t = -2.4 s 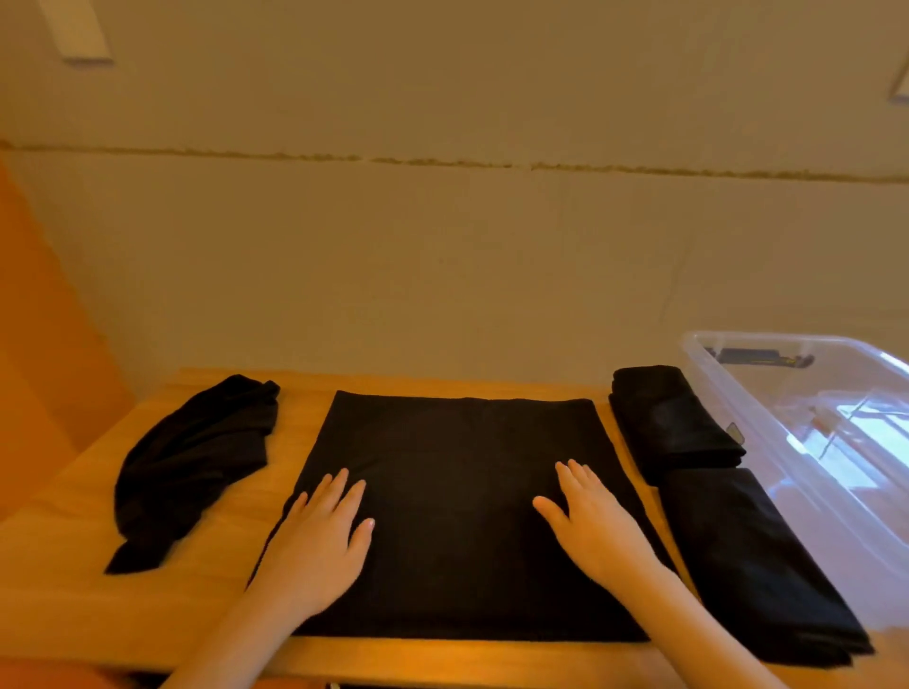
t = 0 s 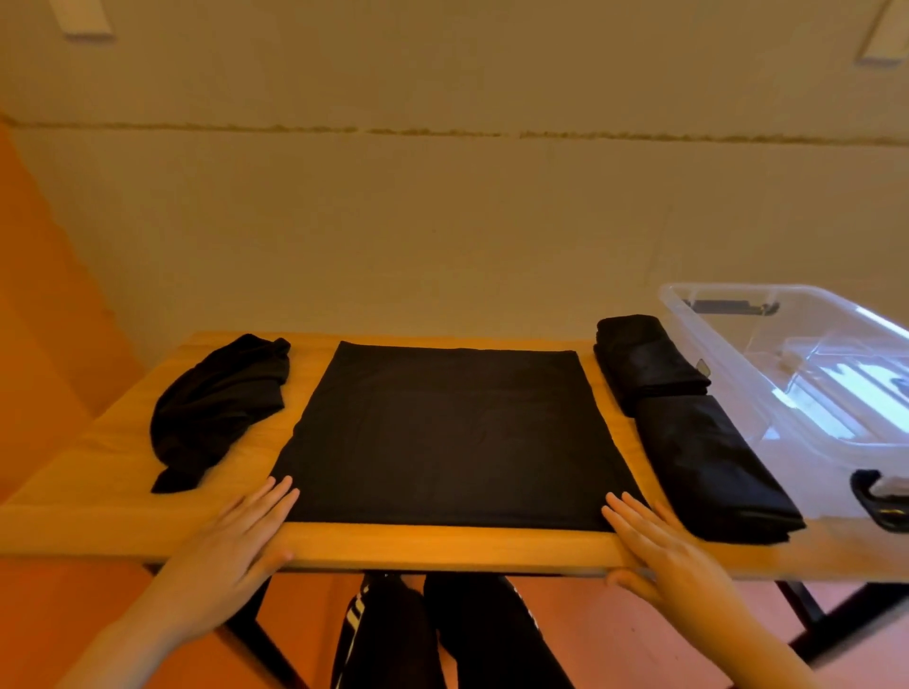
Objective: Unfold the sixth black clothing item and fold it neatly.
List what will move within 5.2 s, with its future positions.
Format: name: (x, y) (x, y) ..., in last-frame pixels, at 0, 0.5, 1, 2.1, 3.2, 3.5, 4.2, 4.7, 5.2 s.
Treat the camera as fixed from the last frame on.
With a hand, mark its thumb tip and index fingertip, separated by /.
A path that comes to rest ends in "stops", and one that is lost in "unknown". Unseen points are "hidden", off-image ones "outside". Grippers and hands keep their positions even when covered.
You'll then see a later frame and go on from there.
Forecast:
black garment with small logo: (460, 430) (461, 468) (454, 386) (448, 450) (441, 423) (451, 440) (457, 461) (455, 421) (454, 430)
left hand: (293, 527)/(287, 506) (248, 592)/(279, 548) (169, 243)/(190, 256) (330, 337)/(330, 342) (364, 520)/(367, 452) (365, 555)/(353, 472) (286, 549)/(323, 530) (322, 367)/(332, 380) (332, 365)/(336, 370)

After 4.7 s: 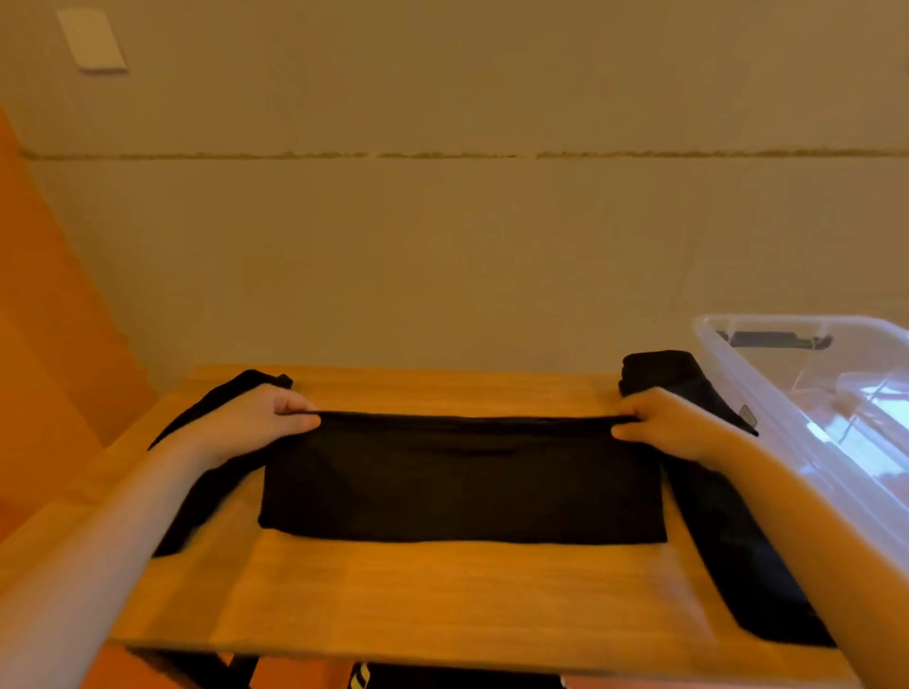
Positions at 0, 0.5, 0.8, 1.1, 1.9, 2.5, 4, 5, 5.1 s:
left hand: (320, 416)/(331, 431) (336, 406)/(340, 411) (334, 401)/(332, 403) (329, 401)/(324, 405) (397, 435)/(368, 409) (303, 490)/(283, 491) (567, 556)/(563, 500) (444, 434)/(396, 412) (438, 426)/(404, 403)
right hand: (608, 430)/(609, 438) (595, 431)/(595, 424) (586, 401)/(586, 409) (593, 403)/(589, 405) (559, 436)/(588, 410) (619, 500)/(647, 476) (553, 446)/(553, 415) (588, 492)/(603, 455) (571, 511)/(593, 471)

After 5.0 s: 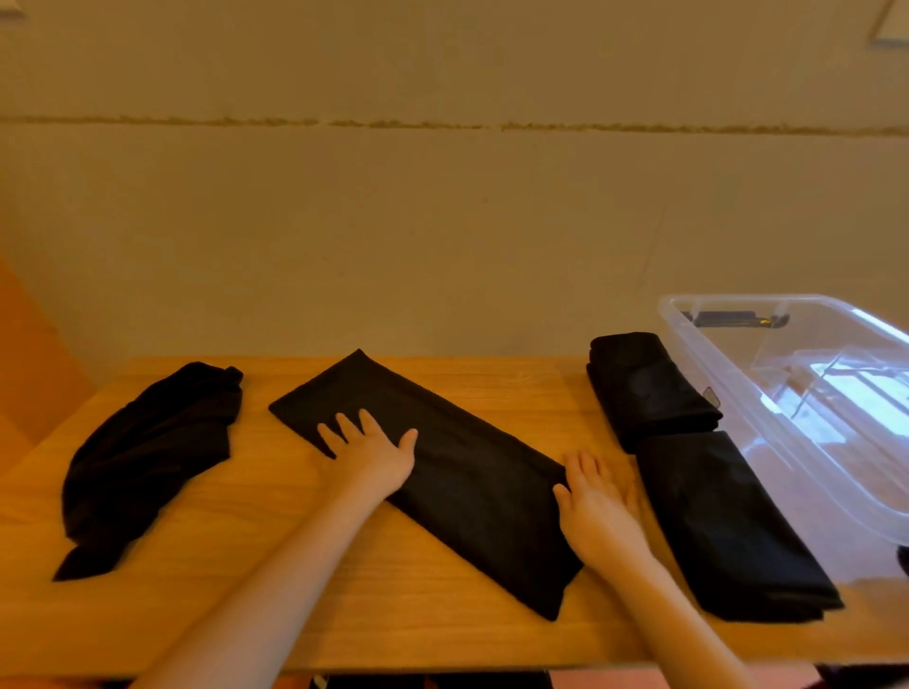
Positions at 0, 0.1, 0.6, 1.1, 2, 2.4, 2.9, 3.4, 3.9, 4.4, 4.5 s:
black garment with small logo: (443, 469) (436, 465) (438, 473) (445, 502) (462, 552) (444, 484) (443, 475) (436, 467) stops
left hand: (409, 426)/(357, 404) (402, 417)/(365, 393) (528, 614)/(508, 527) outside/(452, 643) (385, 479)/(397, 483) (387, 396)/(395, 392) (382, 391)/(384, 393) (384, 381)/(383, 384) (378, 384)/(378, 377) (420, 401)/(422, 378) (419, 401)/(413, 375)
right hand: (558, 479)/(572, 440) (541, 500)/(563, 457) (557, 608)/(524, 510) (536, 654)/(528, 643) (527, 465)/(514, 474) (472, 393)/(472, 388) (476, 387)/(478, 393) (474, 384)/(479, 394) (483, 382)/(485, 384) (457, 393)/(471, 372) (457, 392)/(481, 368)

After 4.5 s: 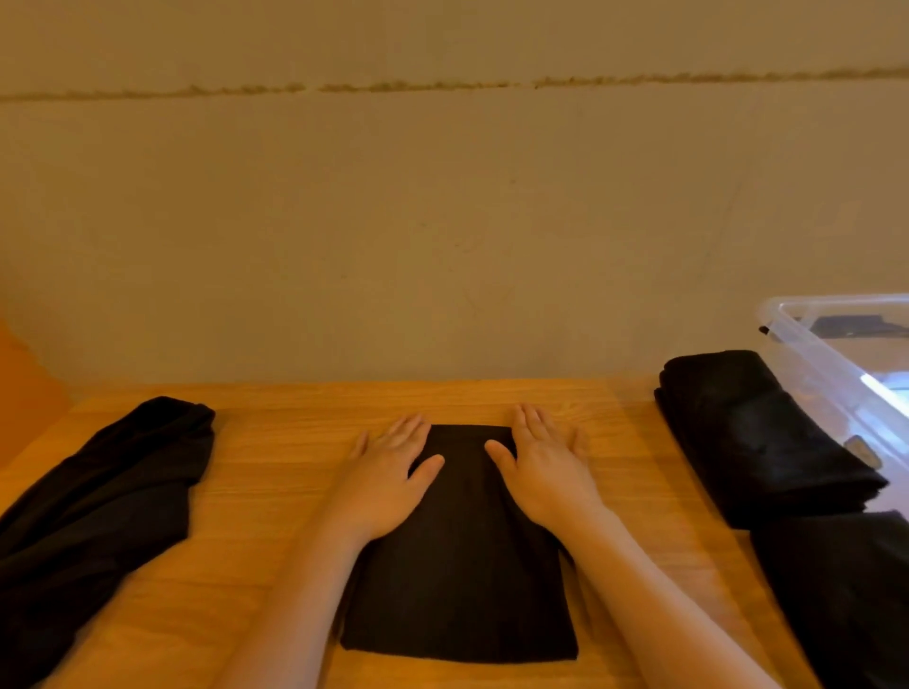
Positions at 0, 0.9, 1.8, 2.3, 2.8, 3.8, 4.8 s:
black garment with small logo: (463, 540) (463, 559) (461, 606) (451, 599) (467, 607) outside outside
left hand: (440, 449)/(430, 409) (421, 678)/(423, 568) (380, 545)/(390, 545) (369, 569)/(348, 543) (454, 593)/(398, 517) (581, 659)/(560, 520) (902, 533)/(859, 528)
right hand: (490, 435)/(518, 398) (520, 646)/(502, 582) (531, 562)/(521, 551) (520, 531)/(539, 522) (490, 576)/(505, 497) (568, 647)/(540, 504) outside

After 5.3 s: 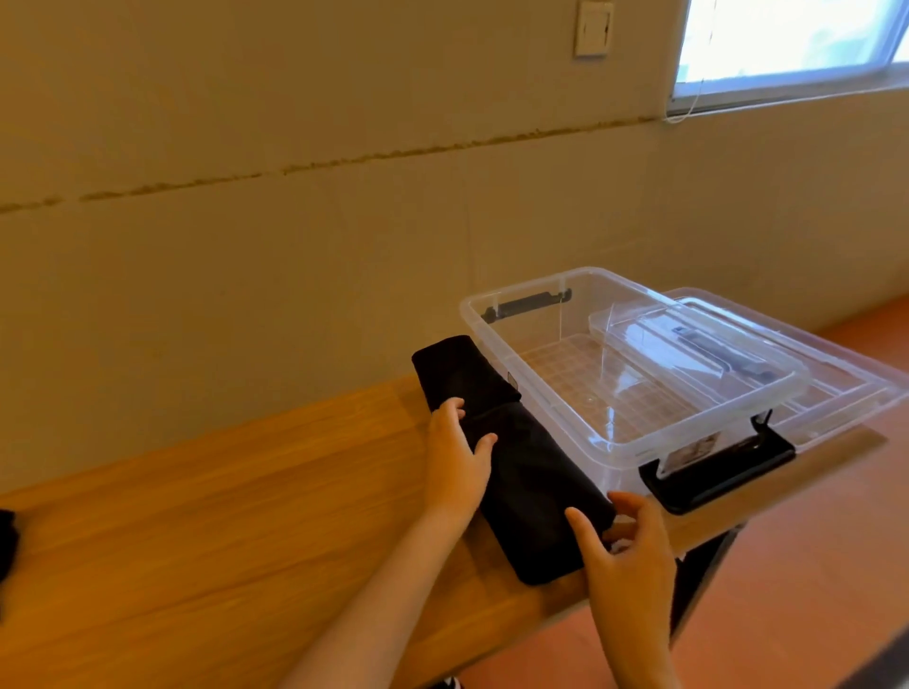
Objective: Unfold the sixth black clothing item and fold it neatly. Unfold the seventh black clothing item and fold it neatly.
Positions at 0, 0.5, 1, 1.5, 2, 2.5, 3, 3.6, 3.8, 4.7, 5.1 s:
black sleeveless mesh top: (7, 543) (7, 543) (7, 543) (7, 543) outside outside (10, 481) (64, 435) (16, 488) (68, 406) outside
left hand: (491, 429)/(463, 396) (532, 506)/(512, 435) (229, 529)/(203, 479) outside outside outside outside outside outside/(1, 198) outside outside
right hand: (568, 507)/(601, 491) (556, 508)/(561, 481) (246, 563)/(273, 496) outside outside outside (29, 278)/(8, 301) (62, 177)/(78, 196) outside (158, 161)/(164, 176) (6, 253)/(53, 235)

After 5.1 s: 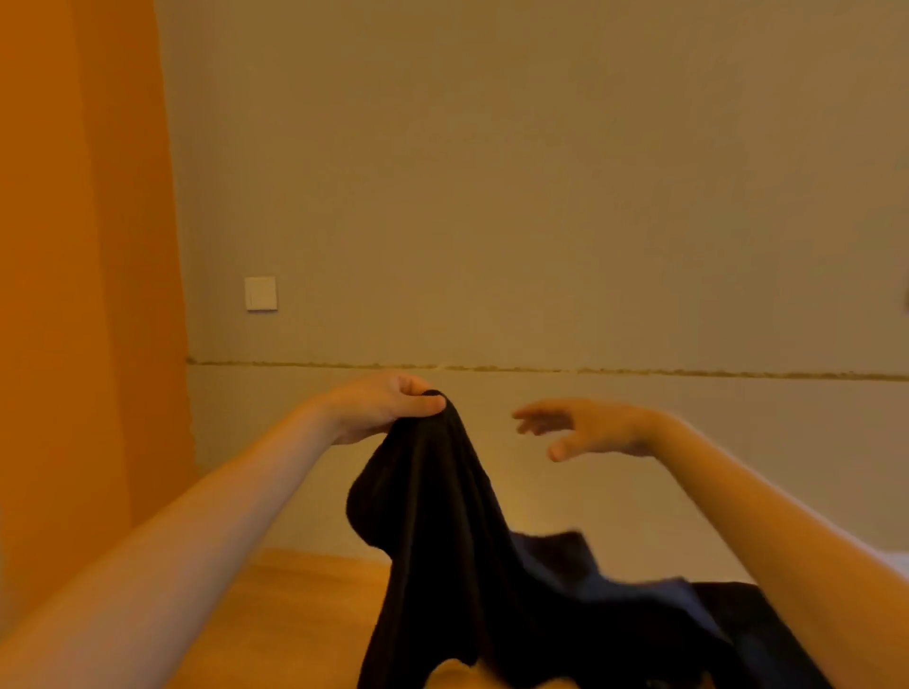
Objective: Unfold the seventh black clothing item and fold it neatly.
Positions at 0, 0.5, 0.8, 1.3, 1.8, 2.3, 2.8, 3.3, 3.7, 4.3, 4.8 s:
black sleeveless mesh top: (454, 575) (493, 544) (497, 548) (536, 563) (504, 513) (505, 449) (491, 451) (526, 435) (497, 438) (507, 389) (500, 417)
left hand: (458, 411)/(438, 430) (452, 403)/(453, 402) (502, 374)/(517, 383) (504, 505)/(509, 512) (363, 375)/(361, 398) (350, 302)/(353, 325) (342, 287)/(348, 293) (287, 237)/(298, 251) (324, 299)/(332, 306) (332, 244)/(343, 247) (308, 233)/(321, 243)
right hand: (544, 458)/(510, 427) (508, 428)/(514, 435) (482, 390)/(470, 392) (566, 334)/(562, 355) (629, 328)/(626, 331) (657, 285)/(646, 277) (684, 268)/(684, 270) (768, 204)/(773, 211) (677, 279)/(672, 288) (694, 237)/(696, 237) (715, 221)/(716, 225)

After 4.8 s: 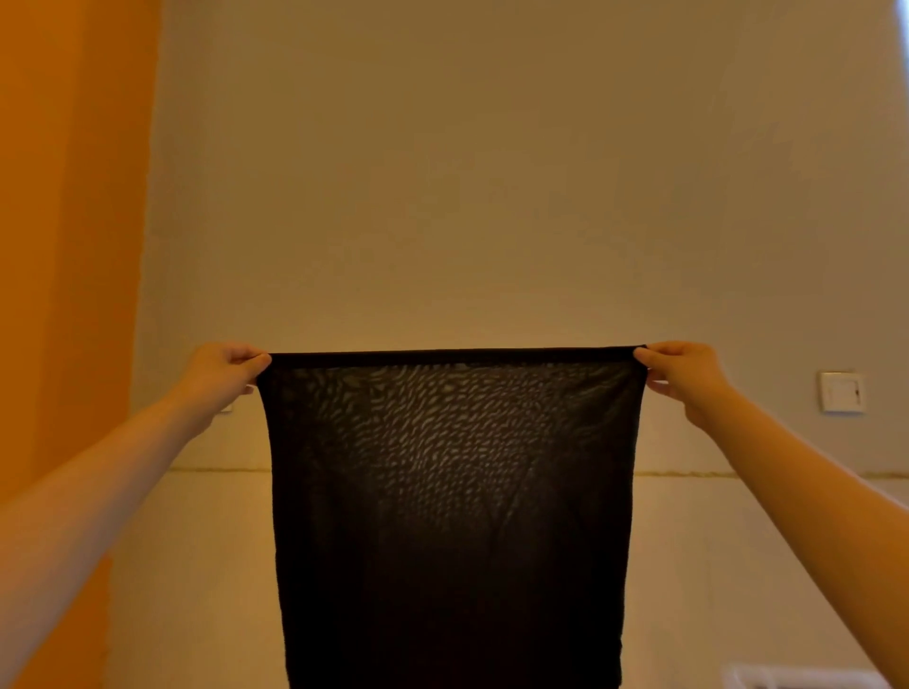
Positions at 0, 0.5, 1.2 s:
black sleeveless mesh top: (452, 540) (465, 554) (453, 566)
left hand: (267, 355)/(280, 364) (312, 427)/(318, 435) (226, 446)/(248, 456)
right hand: (634, 350)/(635, 354) (602, 411)/(601, 417) (664, 425)/(660, 440)

